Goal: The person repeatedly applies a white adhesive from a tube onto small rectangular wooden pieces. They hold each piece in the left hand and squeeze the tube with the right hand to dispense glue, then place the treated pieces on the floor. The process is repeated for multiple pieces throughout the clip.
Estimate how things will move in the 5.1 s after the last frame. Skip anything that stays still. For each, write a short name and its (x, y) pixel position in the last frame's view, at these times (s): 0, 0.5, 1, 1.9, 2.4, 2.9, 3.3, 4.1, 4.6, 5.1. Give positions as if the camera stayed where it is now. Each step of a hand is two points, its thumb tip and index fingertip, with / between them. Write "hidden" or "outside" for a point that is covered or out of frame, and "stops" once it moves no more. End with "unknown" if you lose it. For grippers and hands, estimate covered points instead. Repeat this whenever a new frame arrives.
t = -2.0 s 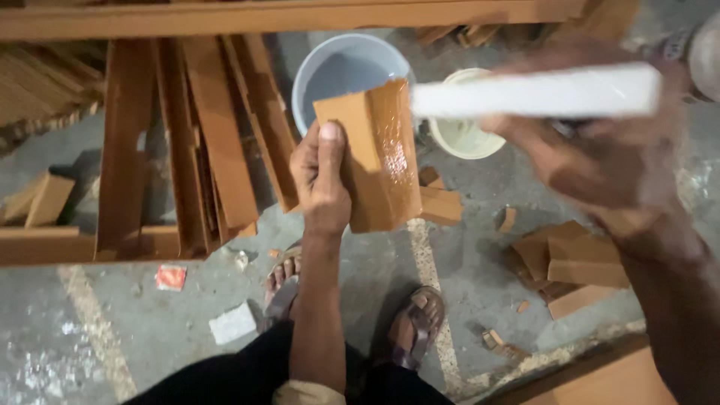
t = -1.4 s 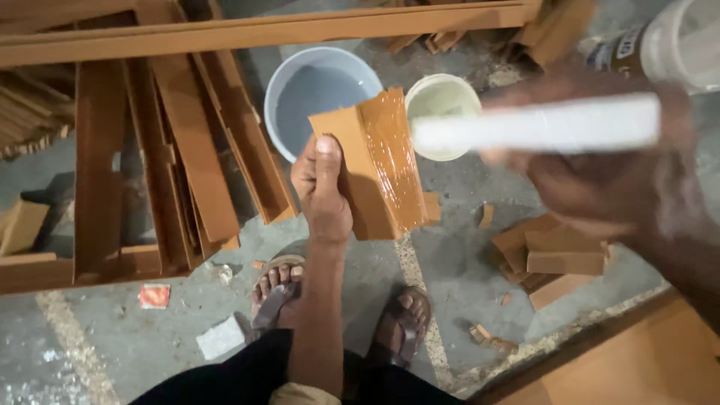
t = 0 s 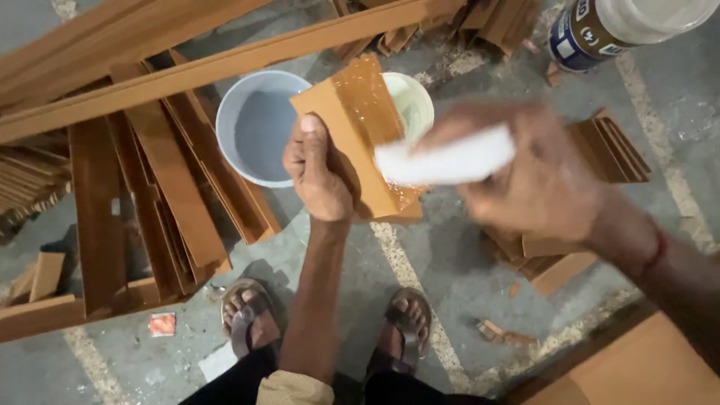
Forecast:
white foam applicator stick: (446, 159) (557, 99) (512, 108) (458, 167) (488, 132) (568, 76) (477, 177) (459, 165) (449, 198) (492, 189)
short brown angled piece: (358, 137) (377, 115) (398, 129) (411, 134) (416, 118) (417, 121) (423, 115) (420, 110) (417, 111) (416, 102)
left hand: (310, 126)/(331, 105) (344, 152)/(336, 142) (403, 198)/(406, 172) (391, 208)/(394, 165) (375, 179)/(389, 173) (372, 182)/(385, 175) (379, 182)/(383, 175) (385, 181)/(392, 182) (380, 179)/(386, 179) (373, 176)/(379, 182)
right hand: (460, 172)/(435, 154) (526, 123)/(532, 107) (486, 133)/(498, 117) (446, 179)/(456, 150) (469, 156)/(493, 122) (529, 96)/(559, 74) (464, 185)/(486, 146) (452, 178)/(450, 156) (450, 197)/(437, 177) (496, 199)/(486, 181)

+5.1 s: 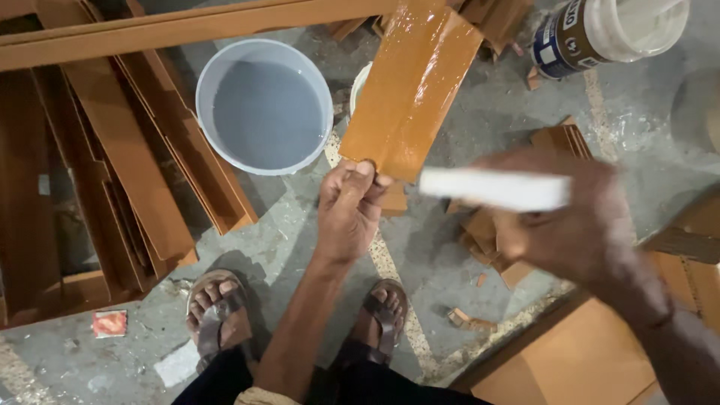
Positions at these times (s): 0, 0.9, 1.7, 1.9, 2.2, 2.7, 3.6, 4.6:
white foam applicator stick: (494, 188) (559, 110) (594, 98) (550, 138) (646, 65) (589, 126) (666, 87) (634, 119)
short brown angled piece: (412, 88) (451, 109) (474, 126) (457, 115) (469, 119) (464, 110) (454, 119) (466, 121)
left hand: (362, 169)/(369, 176) (374, 180)/(375, 173) (383, 193)/(393, 184) (375, 189)/(383, 184) (379, 193)/(384, 187) (375, 184)/(380, 183) (380, 187)/(387, 200) (392, 196)/(399, 200)
right hand: (497, 198)/(488, 179) (545, 120)/(541, 95) (582, 114)/(603, 76) (550, 141)/(551, 116) (606, 91)/(658, 55) (545, 155)/(562, 123) (611, 73)/(635, 41) (585, 140)/(601, 99)

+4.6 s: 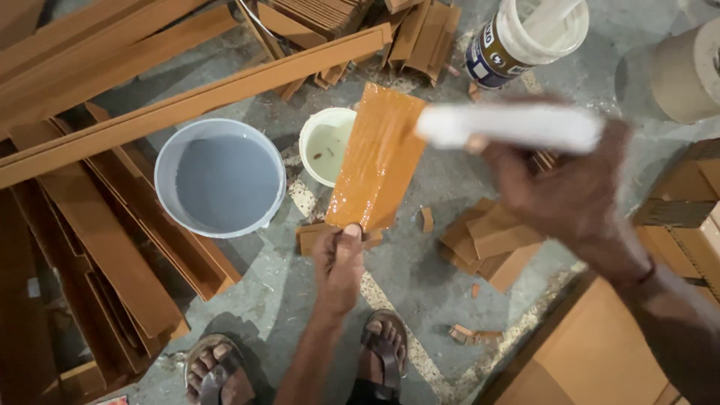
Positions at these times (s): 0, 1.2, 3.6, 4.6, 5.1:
white foam applicator stick: (509, 126) (547, 96) (435, 123) (215, 189) (269, 146)
short brown angled piece: (376, 158) (430, 152) (427, 158) stops
short brown angled piece: (504, 231) (504, 231) (504, 231) (366, 244) (344, 243)
left hand: (352, 231)/(361, 233) (406, 189)/(412, 196) (492, 242)/(480, 238) (344, 221)/(360, 216) (322, 224)/(351, 217)
right hand: (477, 151)/(479, 116) (527, 109)/(540, 99) (461, 123)/(466, 117) (223, 193)/(225, 187) (269, 137)/(277, 140)

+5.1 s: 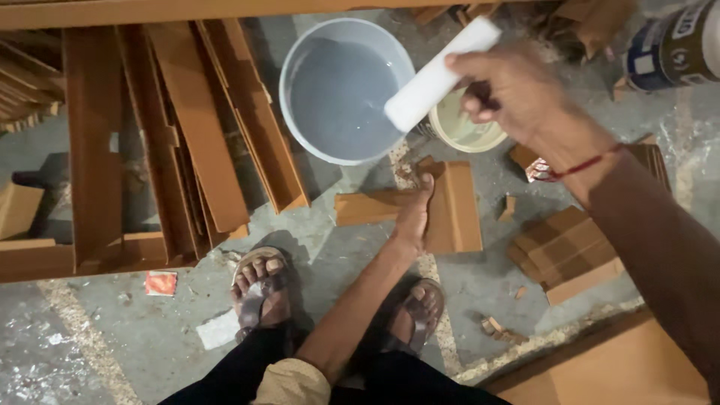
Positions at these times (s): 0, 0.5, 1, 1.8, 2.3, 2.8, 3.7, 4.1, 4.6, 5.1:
white foam applicator stick: (442, 74) (596, 168) (590, 256) (630, 256) (557, 293) (645, 237) (609, 220) (581, 309) (556, 292) (673, 307)
short brown angled piece: (450, 207) (473, 212) (536, 250) (541, 260) (543, 249) (557, 247) (554, 232) (556, 225) (559, 228) (589, 235)
left hand: (424, 177)/(451, 181) (450, 185)/(470, 192) (508, 218)/(521, 232) (508, 231)/(519, 237) (498, 219)/(511, 227) (512, 211)/(522, 218) (508, 199)/(518, 205) (505, 190)/(511, 201) (503, 191)/(507, 182) (504, 242)/(513, 232)
right hand: (453, 63)/(451, 70) (620, 174)/(605, 179) (588, 277)/(606, 241) (611, 251)/(625, 243) (554, 292)/(551, 276) (637, 245)/(651, 228) (603, 231)/(617, 212) (566, 311)/(564, 291) (555, 298)/(555, 283) (657, 304)/(665, 303)

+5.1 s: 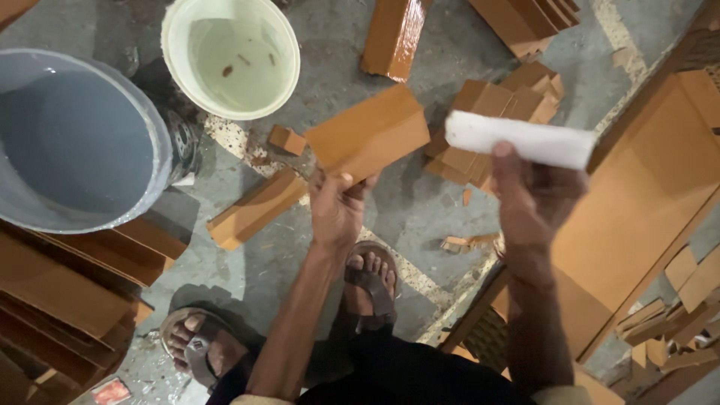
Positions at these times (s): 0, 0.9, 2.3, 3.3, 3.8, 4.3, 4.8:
white foam applicator stick: (520, 139) (425, 162) (437, 133) (443, 126) (8, 166) outside (174, 114)
short brown angled piece: (368, 134) (362, 131) (370, 125) (364, 122) (379, 122) (358, 133) (351, 139)
left hand: (347, 173)/(349, 157) (336, 191)/(359, 166) (338, 182)/(352, 181) (337, 174)/(342, 178) (353, 169)/(360, 150) (341, 163)/(354, 159) (335, 166)/(344, 160)
right hand: (502, 147)/(513, 139) (414, 171)/(419, 157) (430, 143)/(431, 125) (428, 134)/(430, 119) (21, 190)/(4, 152) outside (174, 119)/(172, 105)

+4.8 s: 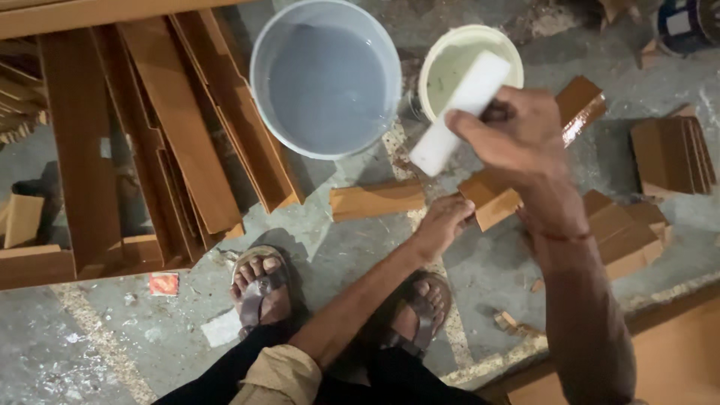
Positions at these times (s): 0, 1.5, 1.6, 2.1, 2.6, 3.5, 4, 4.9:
white foam applicator stick: (460, 113) (648, 223) (605, 234) (634, 212) (635, 230) (589, 258) (540, 267) (676, 219)
short brown angled piece: (495, 194) (530, 194) (528, 192) (535, 191) (536, 191) (532, 184) (535, 185) (525, 194)
left hand: (467, 207)/(476, 207) (477, 223)/(481, 226) (475, 225)/(480, 227) (484, 224)/(496, 224) (486, 222)/(500, 222) (478, 211)/(489, 211) (481, 209)/(486, 222) (471, 213)/(480, 215)
right hand: (463, 116)/(459, 105) (635, 225)/(649, 213) (591, 238)/(600, 222) (622, 222)/(633, 209) (623, 235)/(629, 225) (583, 263)/(582, 246) (549, 269)/(548, 253) (670, 225)/(658, 229)

